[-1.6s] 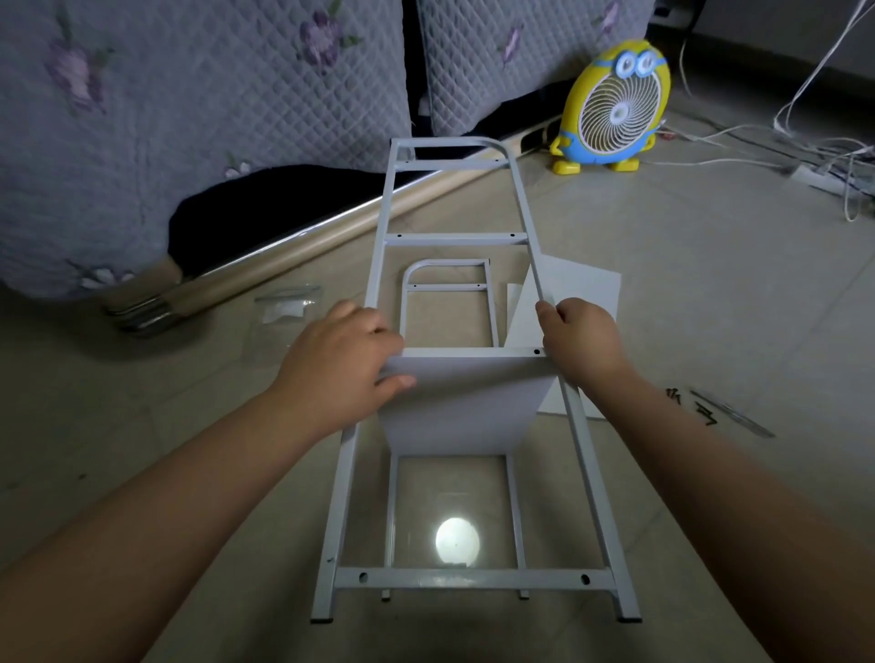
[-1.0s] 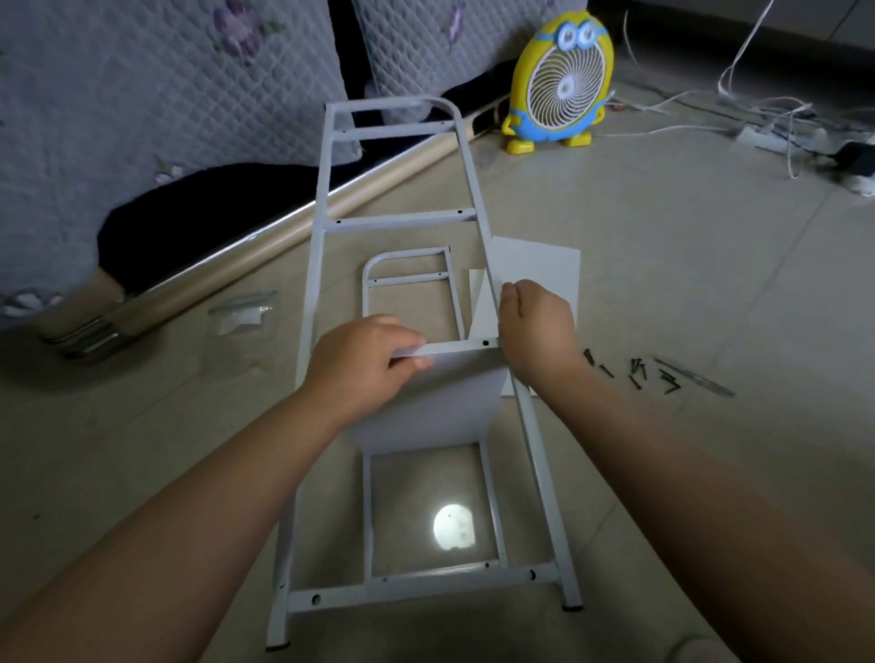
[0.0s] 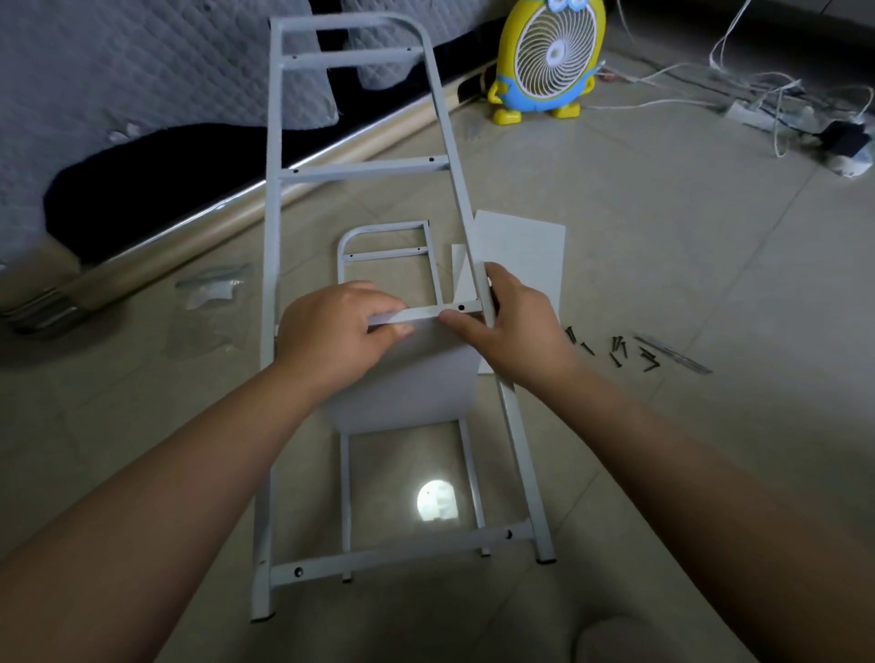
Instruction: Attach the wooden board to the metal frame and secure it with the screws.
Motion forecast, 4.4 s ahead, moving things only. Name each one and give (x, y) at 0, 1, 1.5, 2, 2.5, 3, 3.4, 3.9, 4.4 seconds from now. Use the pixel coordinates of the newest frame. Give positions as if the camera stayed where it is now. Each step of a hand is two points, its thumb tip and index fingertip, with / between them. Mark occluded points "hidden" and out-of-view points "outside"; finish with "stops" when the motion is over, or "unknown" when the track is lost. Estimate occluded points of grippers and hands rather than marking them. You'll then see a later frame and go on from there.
white metal ladder-shaped side frame: (383, 317) (379, 333) (376, 317) (364, 336) (363, 336) (359, 332) (361, 332) (378, 337) (383, 326)
small black screw: (615, 361) (615, 361) (615, 361) (615, 361) (615, 361) (596, 369) (586, 343) (543, 357) (537, 375)
left hand: (417, 308)/(410, 308) (445, 324)/(408, 330) (496, 250)/(459, 201) (458, 264)/(422, 219) (462, 264)/(431, 229) (464, 254)/(437, 221) (471, 255)/(448, 225) (470, 230)/(435, 210) (407, 323)/(392, 316)
right hand: (439, 303)/(457, 269) (522, 344)/(517, 370) (493, 427)/(507, 435) (595, 371)/(597, 391) (597, 388)/(605, 370) (604, 387)/(599, 386) (582, 356)/(565, 352) (532, 378)/(525, 377) (526, 398)/(523, 394)

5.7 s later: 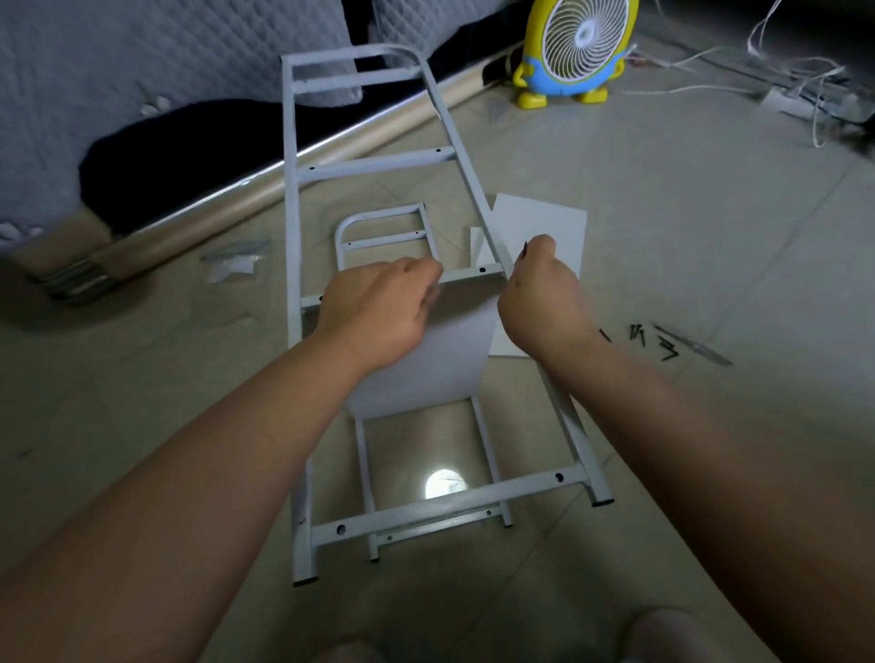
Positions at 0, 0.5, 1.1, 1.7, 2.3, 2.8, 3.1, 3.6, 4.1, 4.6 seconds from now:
small black screw: (524, 250) (522, 256) (524, 242) (496, 266) (488, 275) hidden hidden hidden hidden hidden
left hand: (432, 275)/(427, 275) (412, 306)/(407, 302) (419, 284)/(428, 271) (427, 278)/(430, 271) (428, 291)/(429, 279) (440, 277)/(431, 273) (431, 280)/(430, 272) (435, 275)/(432, 268) (438, 274)/(434, 268) (424, 305)/(416, 302)
right hand: (524, 275)/(513, 259) (522, 291)/(513, 295) (539, 233)/(532, 252) (510, 245)/(499, 255) (490, 260)/(479, 267) (494, 260)/(508, 271) (500, 266)/(500, 276) (476, 255)/(485, 258) (502, 265)/(490, 273) (485, 261)/(492, 274)

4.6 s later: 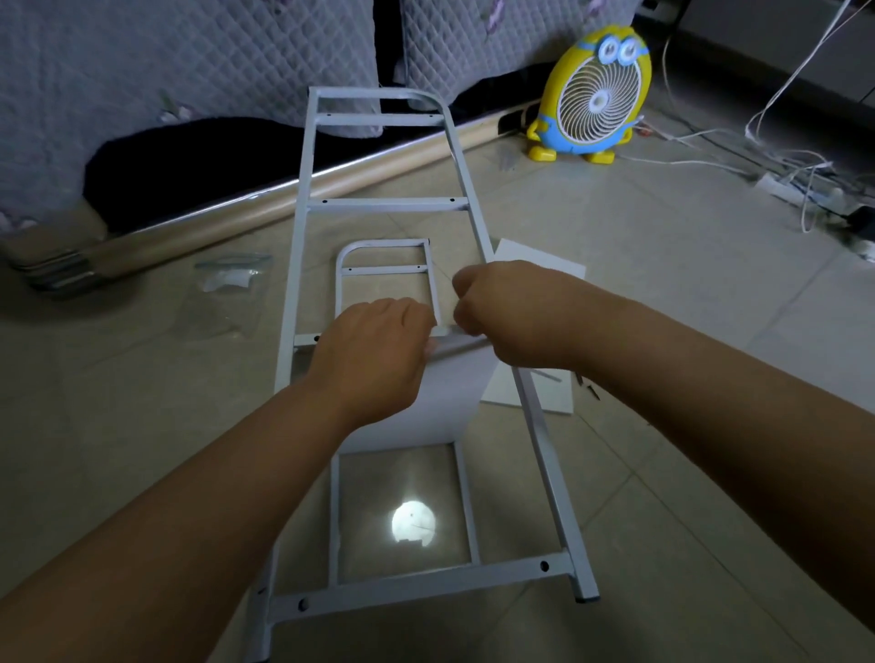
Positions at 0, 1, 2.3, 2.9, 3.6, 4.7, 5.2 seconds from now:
right hand: (486, 317)/(493, 333) (475, 309)/(489, 318) (494, 323)/(494, 338) (462, 323)/(525, 329) (489, 339)/(485, 345) (462, 310)/(528, 337) (497, 334)/(484, 328)

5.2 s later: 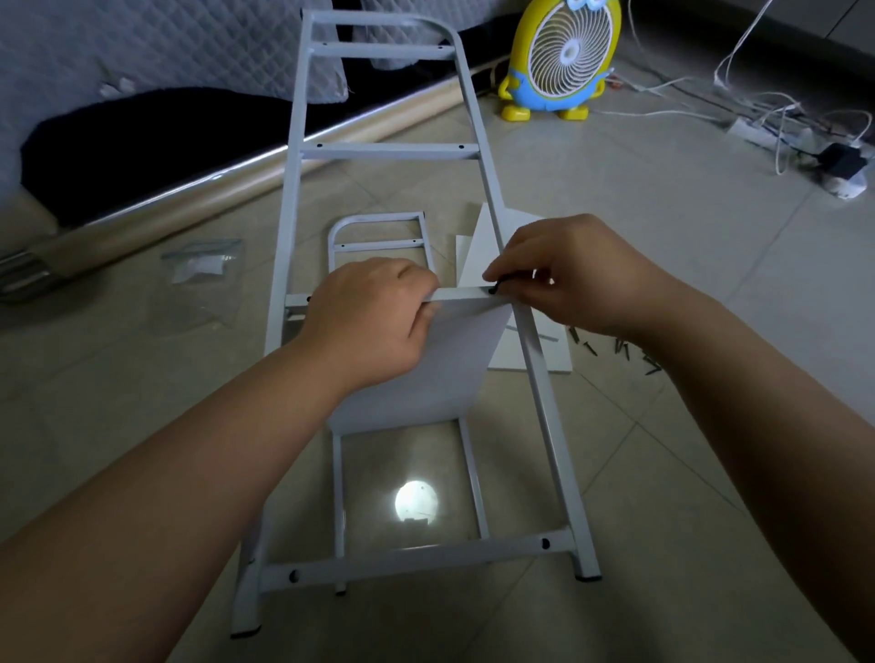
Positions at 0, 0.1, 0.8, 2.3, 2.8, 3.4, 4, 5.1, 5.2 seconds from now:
left hand: (431, 301)/(416, 309) (431, 302)/(417, 307) (434, 303)/(419, 310) (427, 314)/(415, 315) (430, 318)/(418, 319) (429, 313)/(416, 315) (427, 314)/(416, 322) (429, 327)/(415, 332) (427, 327)/(416, 333)
right hand: (503, 284)/(486, 280) (486, 279)/(493, 280) (506, 279)/(491, 275) (478, 264)/(509, 276) (518, 286)/(513, 292) (480, 286)/(496, 294) (533, 283)/(514, 291) (493, 293)/(492, 290) (482, 285)/(497, 283)

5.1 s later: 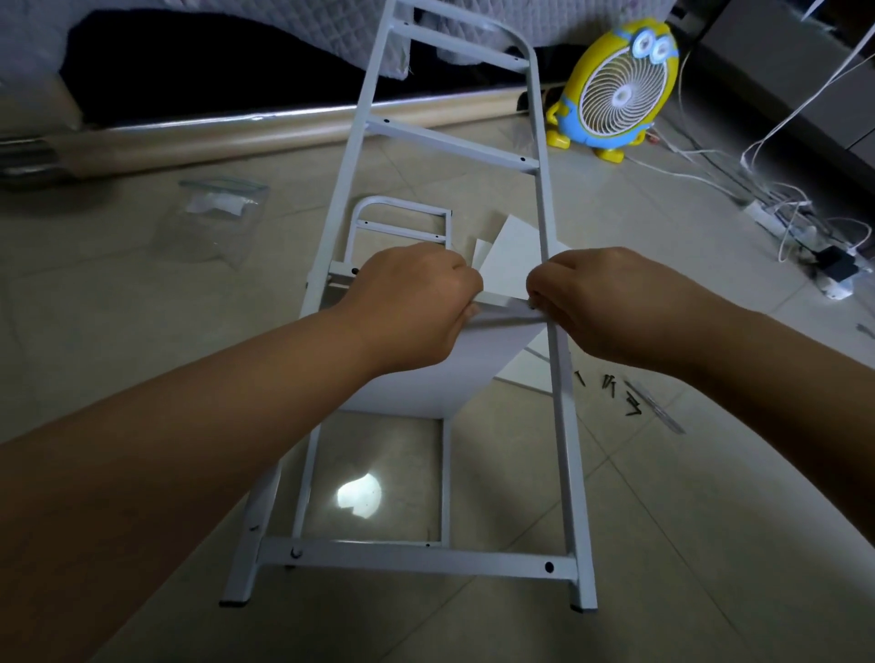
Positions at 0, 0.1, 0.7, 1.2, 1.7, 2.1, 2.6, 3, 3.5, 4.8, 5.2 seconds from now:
white metal ladder-shaped side frame: (437, 290) (437, 291) (435, 289) (436, 291) (418, 288) (402, 282) (403, 282) (400, 282) (401, 285) (406, 262) (407, 270)
small black screw: (530, 302) (535, 303) (566, 310) (592, 315) (540, 331) (525, 331) (534, 324) (520, 324) (523, 327) (520, 298) (539, 279)
left hand: (458, 312)/(442, 315) (457, 312)/(443, 316) (454, 298)/(449, 301) (455, 311)/(434, 317) (455, 302)/(424, 309) (418, 306)/(403, 302) (443, 288)/(409, 288) (438, 283)/(435, 271) (448, 290)/(431, 302) (452, 268)/(422, 285) (443, 288)/(421, 298)
right hand: (529, 295)/(526, 293) (521, 285)/(532, 287) (519, 290)/(538, 304) (598, 301)/(581, 321) (562, 290)/(542, 328) (540, 303)/(521, 329) (541, 296)/(531, 320) (537, 293)/(519, 322) (537, 288)/(530, 319) (532, 260)/(513, 284) (560, 242)/(550, 271)

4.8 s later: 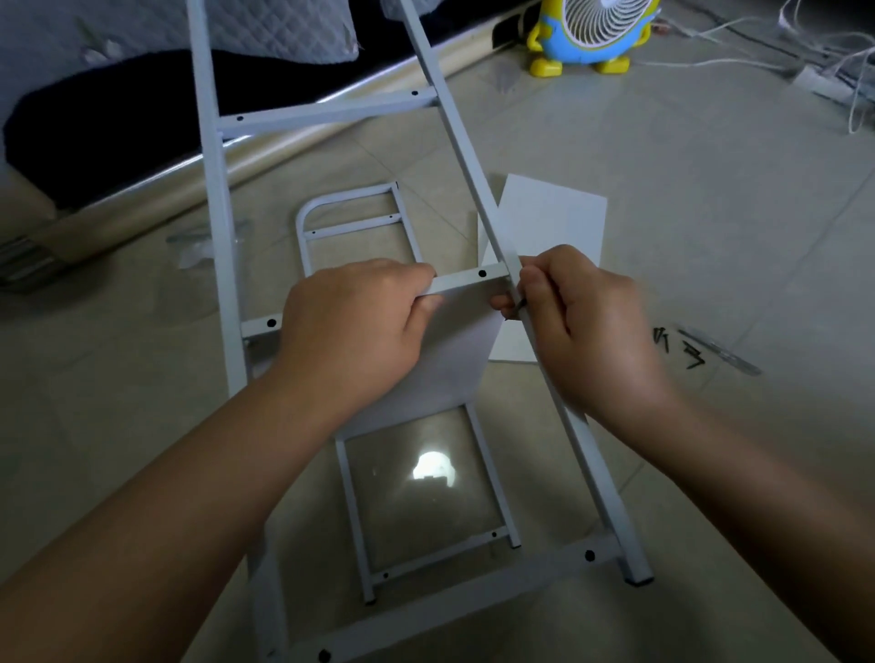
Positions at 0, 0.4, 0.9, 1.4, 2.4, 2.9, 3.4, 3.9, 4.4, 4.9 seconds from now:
white metal ladder-shaped side frame: (376, 298) (382, 306) (380, 307) (382, 315) stops
small black screw: (521, 303) (537, 279) (506, 271) (511, 277) (494, 293) (494, 288) (496, 288) (498, 289) (499, 289) hidden
left hand: (431, 291)/(402, 319) (428, 314)/(405, 334) (446, 284)/(406, 318) (449, 293)/(403, 334) (445, 296)/(402, 335) (445, 290)/(408, 319) (443, 295)/(410, 331) (454, 294)/(416, 333) (446, 296)/(408, 332) (450, 298)/(406, 335)
right hand: (522, 258)/(511, 286) (550, 231)/(550, 263) (533, 254)/(511, 260) (539, 252)/(511, 264) (507, 274)/(491, 287) (513, 262)/(495, 277) (477, 266)/(504, 270) (461, 251)/(513, 277) (533, 284)/(516, 290) (505, 281)/(502, 286)

